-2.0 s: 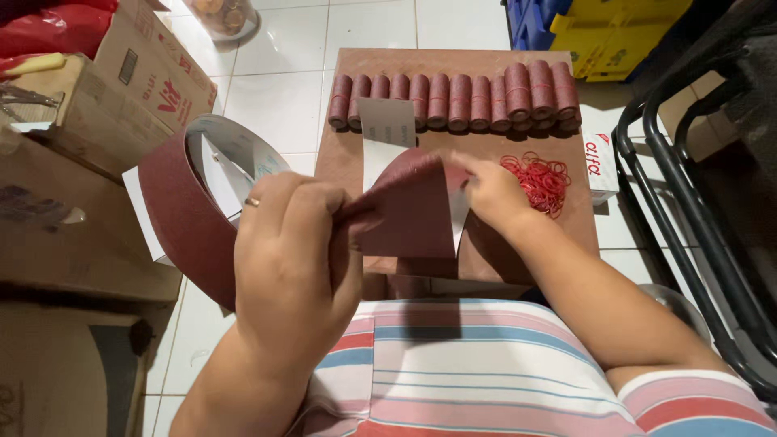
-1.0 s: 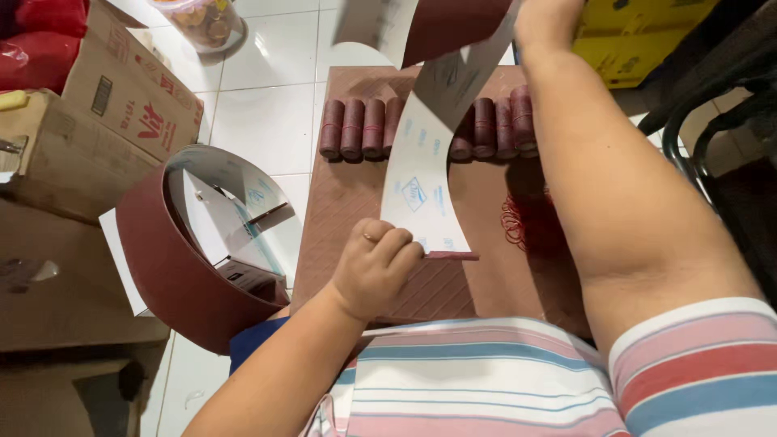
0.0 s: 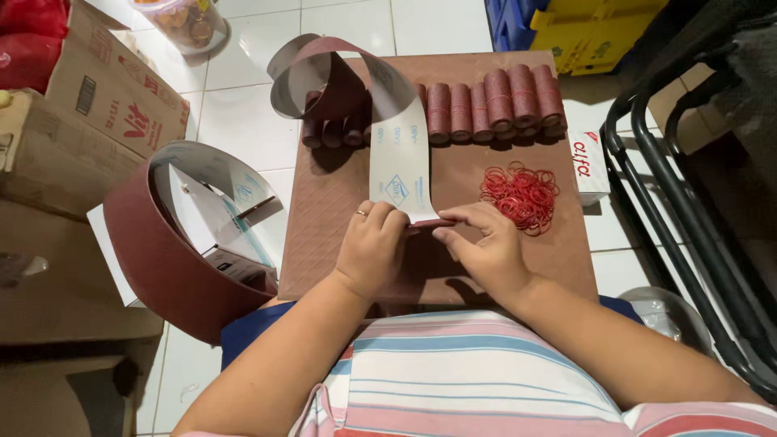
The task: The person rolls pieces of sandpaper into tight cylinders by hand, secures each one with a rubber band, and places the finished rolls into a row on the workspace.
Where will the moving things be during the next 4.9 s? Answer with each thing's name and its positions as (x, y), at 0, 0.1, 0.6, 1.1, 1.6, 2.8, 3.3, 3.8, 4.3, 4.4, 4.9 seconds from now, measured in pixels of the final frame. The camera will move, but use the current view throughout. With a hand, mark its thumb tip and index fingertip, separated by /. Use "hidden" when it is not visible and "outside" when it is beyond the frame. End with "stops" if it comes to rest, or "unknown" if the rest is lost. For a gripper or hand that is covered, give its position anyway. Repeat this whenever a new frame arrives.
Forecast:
maroon sandpaper strip: (391, 140) (390, 142) (389, 153) (391, 150) (380, 147) (355, 205) (355, 208) stops
left hand: (404, 224)/(402, 226) (405, 227)/(400, 229) (412, 245)/(406, 236) (414, 246)/(412, 236) (418, 242)/(414, 235) (403, 238)/(404, 241) (410, 243)/(405, 238) stops
right hand: (434, 232)/(438, 216) (436, 231)/(438, 219) (432, 237)/(430, 231) (433, 244)/(429, 229) (432, 242)/(431, 230) (431, 237)/(428, 242) (424, 244)/(430, 239) (431, 238)/(440, 225) (427, 236)/(433, 227) (427, 238)/(432, 230) (416, 247)/(417, 234)

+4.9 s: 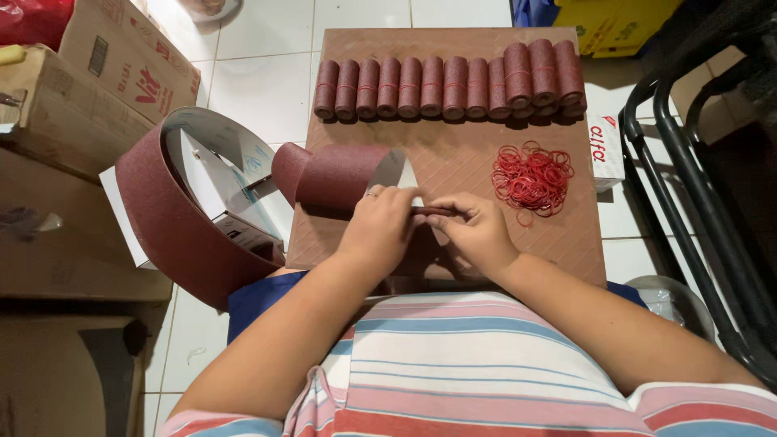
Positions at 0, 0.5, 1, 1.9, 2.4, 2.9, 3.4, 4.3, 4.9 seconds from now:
maroon sandpaper strip: (362, 180) (366, 184) (364, 188) stops
left hand: (421, 214)/(417, 196) (379, 207)/(379, 188) (391, 215)/(384, 183) (379, 214)/(388, 196) (392, 228)/(393, 205) (393, 239)/(398, 227) (399, 247)/(405, 238) (410, 243)/(403, 244) (411, 242)/(406, 226)
right hand: (426, 219)/(428, 206) (432, 210)/(435, 200) (431, 213)/(432, 198) (430, 219)/(430, 204) (427, 220)/(426, 209) (427, 236)/(422, 219) (427, 245)/(422, 239) (423, 246)/(421, 242) (422, 239)/(414, 229)

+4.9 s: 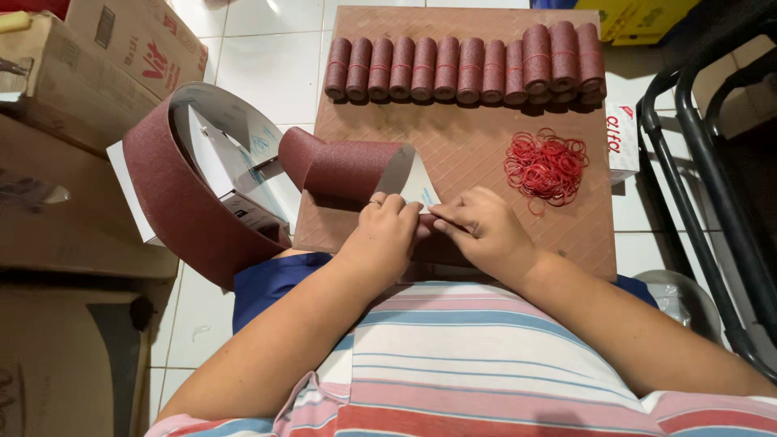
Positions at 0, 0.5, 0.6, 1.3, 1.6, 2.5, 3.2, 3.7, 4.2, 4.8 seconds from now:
left hand: (421, 227)/(417, 211) (415, 218)/(419, 212) (417, 216)/(420, 212) (424, 223)/(415, 218) (427, 222)/(421, 217) (418, 214)/(413, 216) (414, 211)/(403, 213) (418, 227)/(408, 218) stops
right hand: (433, 224)/(426, 213) (437, 222)/(436, 213) (439, 221)/(439, 208) (439, 223)/(439, 216) (437, 220)/(443, 220) (458, 203)/(450, 192) (440, 209)/(444, 178) (426, 222)/(428, 213) (426, 223)/(437, 220) (428, 228)/(439, 217)

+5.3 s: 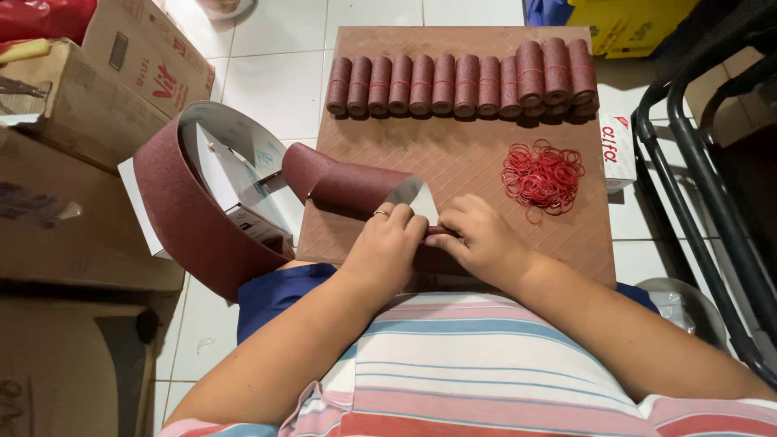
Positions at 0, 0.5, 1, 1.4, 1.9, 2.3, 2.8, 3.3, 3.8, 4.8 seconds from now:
left hand: (413, 238)/(416, 232) (418, 241)/(413, 227) (427, 239)/(420, 209) (420, 235)/(414, 221) (420, 229)/(412, 226) (429, 238)/(423, 233) (429, 238)/(422, 229) (420, 227)/(406, 222) (420, 222)/(410, 220) (401, 256)/(406, 245)
right hand: (424, 239)/(440, 232) (429, 235)/(439, 234) (433, 234)/(437, 218) (436, 226)/(442, 231) (442, 225)/(440, 198) (487, 181)/(437, 232) (449, 196)/(437, 232) (442, 220)/(440, 206) (430, 226)/(445, 185) (430, 253)/(432, 231)

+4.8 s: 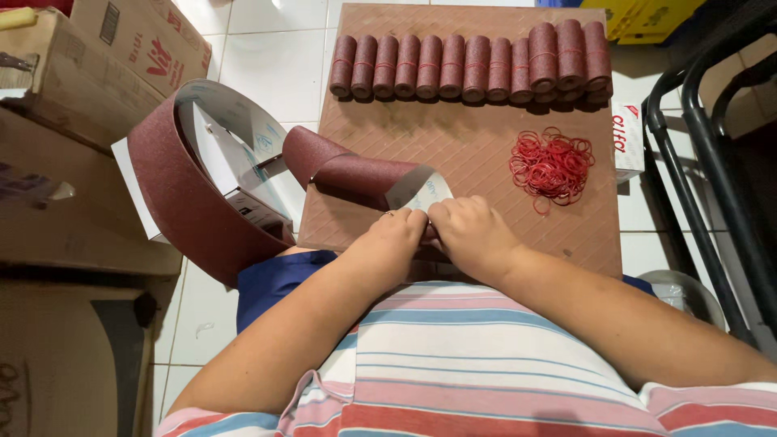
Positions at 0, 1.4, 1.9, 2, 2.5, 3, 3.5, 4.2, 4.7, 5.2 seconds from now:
left hand: (406, 245)/(412, 234) (401, 226)/(408, 219) (398, 221)/(409, 209) (400, 221)/(408, 208) (415, 225)/(410, 212) (417, 205)/(406, 190) (415, 206)/(394, 191) (309, 176)/(301, 178) (277, 173)/(283, 180) (273, 128)/(253, 119)
right hand: (436, 242)/(438, 221) (430, 230)/(432, 212) (424, 223)/(431, 209) (423, 222)/(426, 201) (416, 221)/(421, 200) (428, 211)/(436, 178) (429, 219)/(439, 190) (419, 222)/(428, 204) (439, 222)/(440, 215) (461, 232)/(454, 210)

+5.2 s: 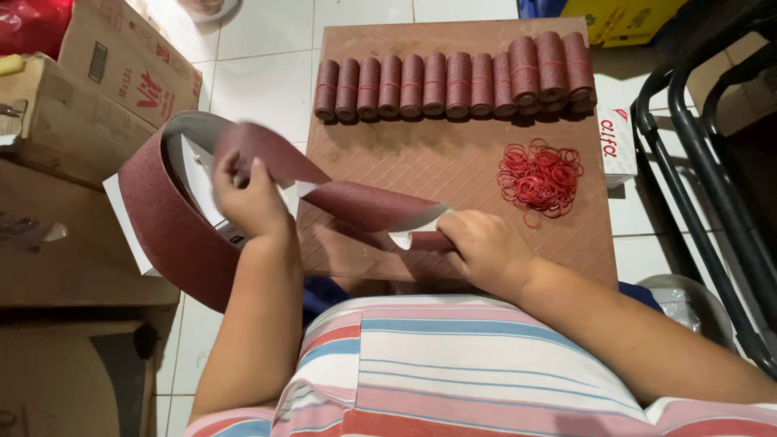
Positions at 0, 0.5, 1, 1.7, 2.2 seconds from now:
maroon sandpaper strip: (358, 204) (413, 175) (431, 185) (412, 167) (421, 179)
left hand: (257, 159)/(236, 152) (418, 108)/(421, 66) (456, 159)/(452, 144) (402, 254)/(408, 244) (409, 259)/(417, 256)
right hand: (451, 252)/(442, 230) (456, 256)/(454, 243) (447, 249)/(441, 227) (438, 256)/(439, 232) (437, 273)/(439, 256)

